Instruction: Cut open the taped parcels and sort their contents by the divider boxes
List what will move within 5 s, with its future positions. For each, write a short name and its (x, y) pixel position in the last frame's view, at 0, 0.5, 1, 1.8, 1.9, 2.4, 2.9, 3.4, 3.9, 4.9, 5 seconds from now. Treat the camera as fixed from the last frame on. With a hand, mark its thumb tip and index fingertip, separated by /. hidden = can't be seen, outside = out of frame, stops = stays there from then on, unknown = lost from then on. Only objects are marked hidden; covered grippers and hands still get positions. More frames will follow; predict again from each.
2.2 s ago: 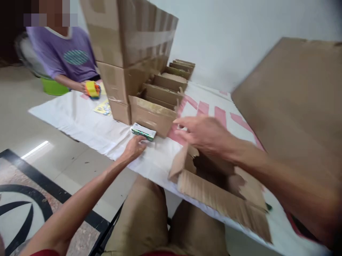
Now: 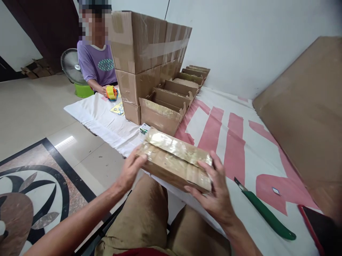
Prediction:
brown cardboard parcel with taped flaps: (176, 161) (147, 138) (145, 137) (148, 135) (149, 135) (147, 133) (146, 132) (149, 134) (151, 135) (144, 134) (144, 134)
left hand: (145, 153)/(148, 146) (124, 127)/(126, 129) (127, 150)/(120, 141) (145, 151)/(133, 139) (145, 150)/(134, 138) (143, 151)/(135, 139) (142, 152)/(136, 139) (143, 155)/(139, 141) (143, 157)/(141, 142) (173, 184)/(180, 176) (182, 189)/(187, 180)
right hand: (186, 180)/(195, 160) (154, 149)/(162, 134) (154, 157)/(176, 133) (158, 153)/(177, 130) (158, 152)/(178, 129) (156, 152)/(176, 130) (154, 153)/(174, 133) (157, 154)/(174, 135) (159, 155)/(175, 136) (203, 184)/(205, 172) (200, 187)/(202, 175)

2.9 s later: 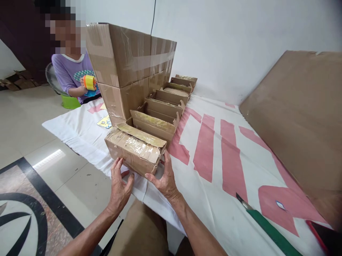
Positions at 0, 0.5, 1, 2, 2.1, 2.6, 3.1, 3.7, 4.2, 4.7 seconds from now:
left hand: (131, 173)/(124, 158) (133, 176)/(127, 159) (133, 178)/(129, 161) (168, 215)/(176, 203) (180, 218)/(185, 204) (171, 234)/(174, 211) (163, 234)/(170, 215) (142, 220)/(158, 212) (137, 200)/(138, 201) (132, 203)/(132, 209)
right hand: (145, 174)/(165, 149) (149, 174)/(166, 150) (151, 175)/(167, 151) (202, 207)/(204, 191) (199, 211)/(200, 194) (206, 211)/(200, 201) (195, 164)/(191, 166) outside (198, 251)/(189, 226) (206, 253)/(192, 232)

